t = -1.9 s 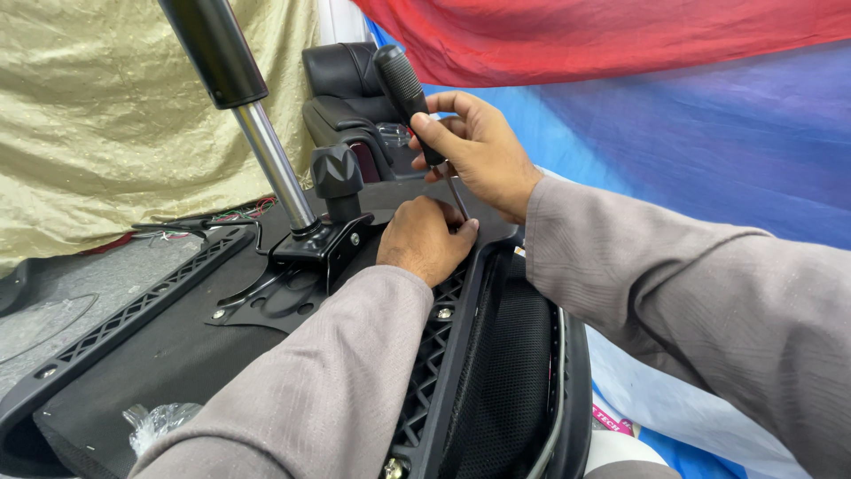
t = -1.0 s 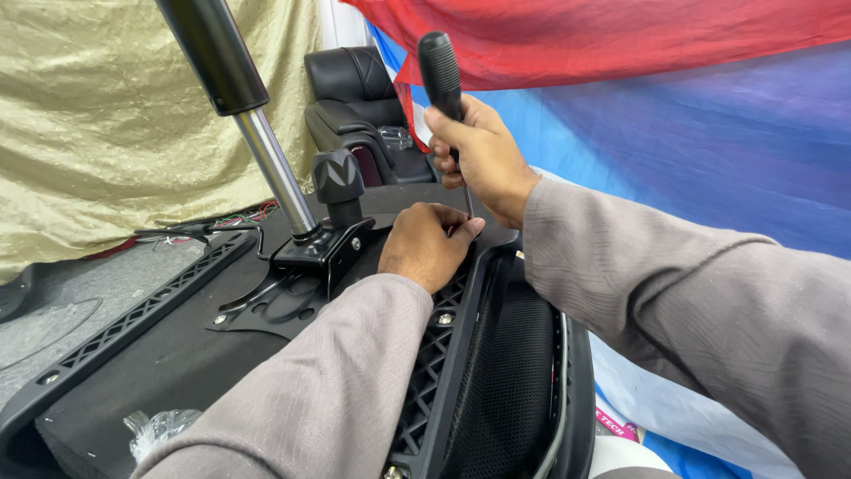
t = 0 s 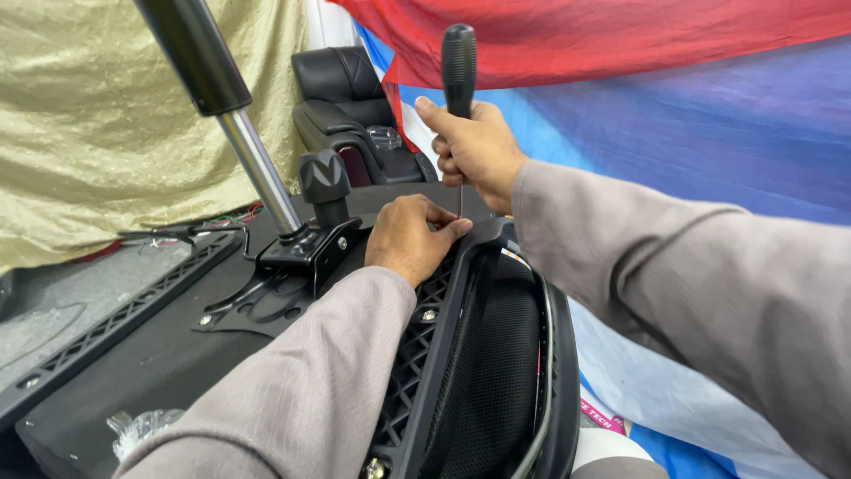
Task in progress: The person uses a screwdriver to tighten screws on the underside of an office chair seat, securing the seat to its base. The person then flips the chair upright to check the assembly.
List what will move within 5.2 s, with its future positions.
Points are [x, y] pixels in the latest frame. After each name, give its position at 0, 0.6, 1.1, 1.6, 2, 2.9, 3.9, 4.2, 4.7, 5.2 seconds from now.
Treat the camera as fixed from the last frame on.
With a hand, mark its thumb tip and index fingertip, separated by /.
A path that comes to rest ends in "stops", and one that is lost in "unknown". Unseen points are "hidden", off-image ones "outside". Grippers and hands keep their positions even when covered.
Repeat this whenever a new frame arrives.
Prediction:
black-handled screwdriver: [459, 112] [445, 115] [448, 114] [455, 113] [437, 119] [461, 112] [432, 117] [432, 117] [431, 115] [443, 110]
left hand: [469, 228]/[448, 229] [461, 229]/[445, 227] [460, 226]/[449, 226] [461, 221]/[456, 213] [460, 220]/[455, 218] [463, 222]/[453, 219] [465, 223]/[445, 228] stops
right hand: [415, 102]/[443, 136] [399, 105]/[458, 124] [406, 99]/[435, 131] [412, 100]/[464, 126] [400, 115]/[432, 149] [422, 102]/[446, 129] [391, 113]/[420, 146] [390, 109]/[418, 144] [391, 108]/[422, 143] [400, 98]/[444, 134]

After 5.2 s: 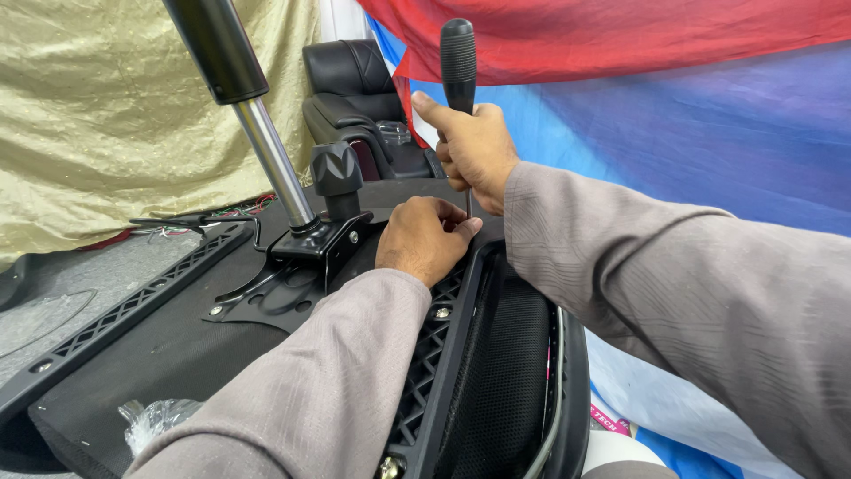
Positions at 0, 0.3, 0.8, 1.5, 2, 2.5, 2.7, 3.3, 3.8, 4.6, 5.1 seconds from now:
black-handled screwdriver: [461, 109] [464, 110] [439, 116] [466, 113] [425, 123] [468, 109] [468, 111] [460, 116] [439, 118] [453, 109] [449, 111]
left hand: [478, 226]/[462, 226] [479, 227]/[464, 232] [474, 222]/[459, 228] [477, 223]/[462, 227] [477, 224]/[461, 233] [461, 214]/[466, 214] [464, 217]/[466, 218] [472, 214]/[467, 214] [477, 217]/[468, 220] [477, 199]/[476, 205] [474, 211]/[476, 214]
right hand: [418, 96]/[462, 133] [419, 107]/[477, 133] [401, 107]/[439, 141] [424, 112]/[463, 138] [393, 132]/[443, 149] [443, 94]/[456, 114] [448, 95]/[460, 115] [443, 120]/[468, 134] [402, 119]/[418, 129] [409, 103]/[462, 121] [397, 93]/[430, 123]

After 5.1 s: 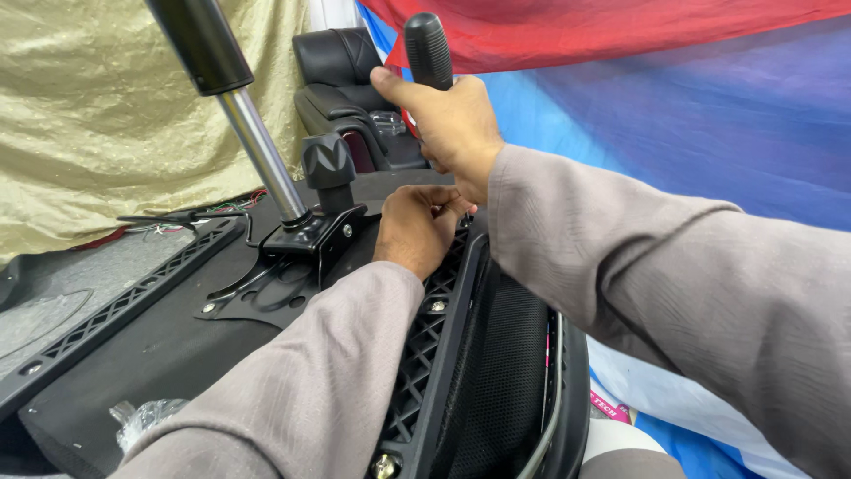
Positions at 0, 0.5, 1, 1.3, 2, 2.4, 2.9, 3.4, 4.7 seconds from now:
black-handled screwdriver: [440, 102] [420, 116] [433, 110] [425, 112] [419, 114] [427, 113] [438, 109] [425, 117] [434, 112]
right hand: [386, 84]/[421, 115] [370, 96]/[415, 119] [386, 84]/[442, 113] [377, 90]/[421, 119] [392, 125]/[393, 113] [403, 114]/[396, 110] [385, 85]/[441, 117] [383, 100]/[405, 123] [392, 95]/[410, 124]

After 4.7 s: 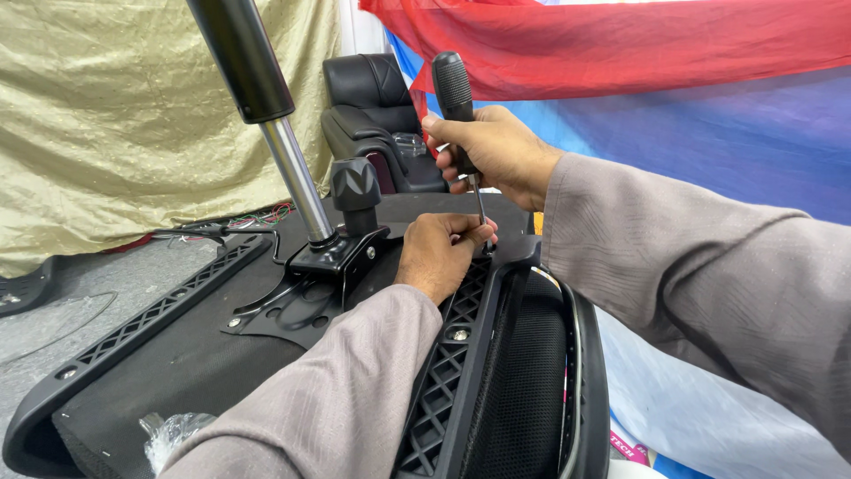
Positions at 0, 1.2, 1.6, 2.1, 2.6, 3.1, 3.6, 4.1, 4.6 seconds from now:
right hand: [423, 121]/[438, 149] [436, 95]/[467, 128] [412, 85]/[456, 118] [440, 73]/[467, 112] [425, 107]/[473, 134] [404, 103]/[451, 135] [409, 108]/[434, 138] [417, 115]/[470, 141] [402, 116]/[426, 132]

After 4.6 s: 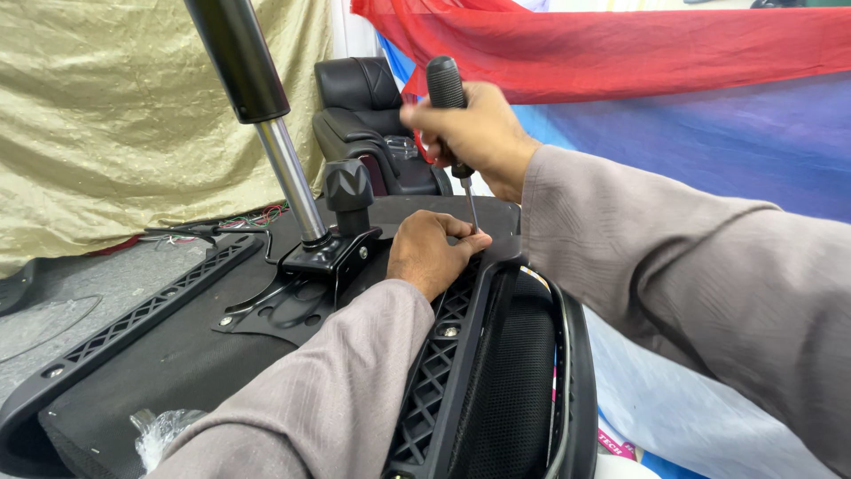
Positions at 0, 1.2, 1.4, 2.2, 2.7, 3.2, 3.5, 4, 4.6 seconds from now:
left hand: [488, 242]/[476, 237] [488, 224]/[489, 238] [483, 228]/[484, 241] [491, 234]/[484, 243] [486, 233]/[483, 238] [485, 225]/[485, 233] [493, 227]/[493, 231] [490, 227]/[487, 235] [492, 232]/[486, 233]
right hand: [400, 119]/[424, 136] [415, 75]/[440, 120] [399, 96]/[423, 114] [402, 101]/[432, 130] [400, 94]/[424, 121] [395, 111]/[410, 134] [413, 92]/[450, 126] [412, 105]/[457, 135] [413, 107]/[442, 132]

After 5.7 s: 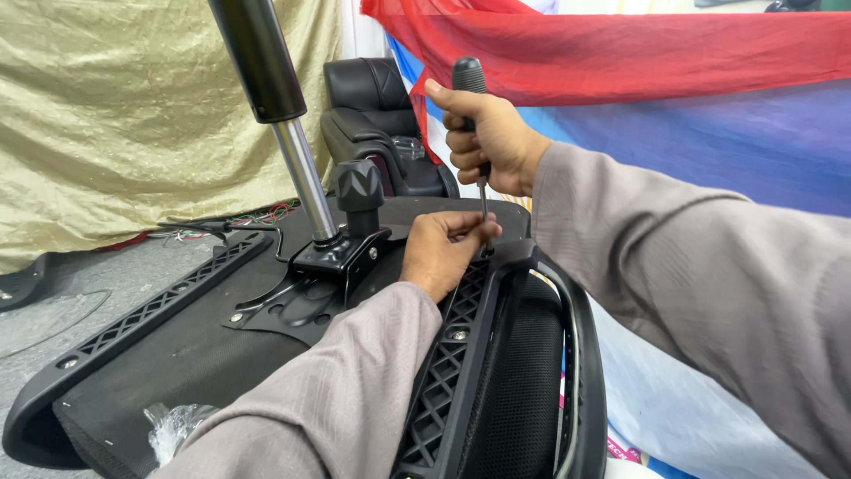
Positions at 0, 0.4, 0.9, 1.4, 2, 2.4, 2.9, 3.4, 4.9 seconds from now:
left hand: [498, 226]/[497, 218] [492, 223]/[493, 228] [489, 232]/[489, 228] [497, 237]/[484, 228] [495, 235]/[491, 230] [494, 228]/[487, 227] [499, 232]/[483, 227] [497, 240]/[489, 233] [492, 235]/[486, 225]
right hand: [433, 87]/[469, 123] [428, 100]/[454, 119] [454, 71]/[486, 113] [429, 89]/[467, 123] [414, 106]/[467, 132] [427, 96]/[446, 118] [435, 84]/[462, 121] [425, 100]/[461, 131] [452, 71]/[477, 110]

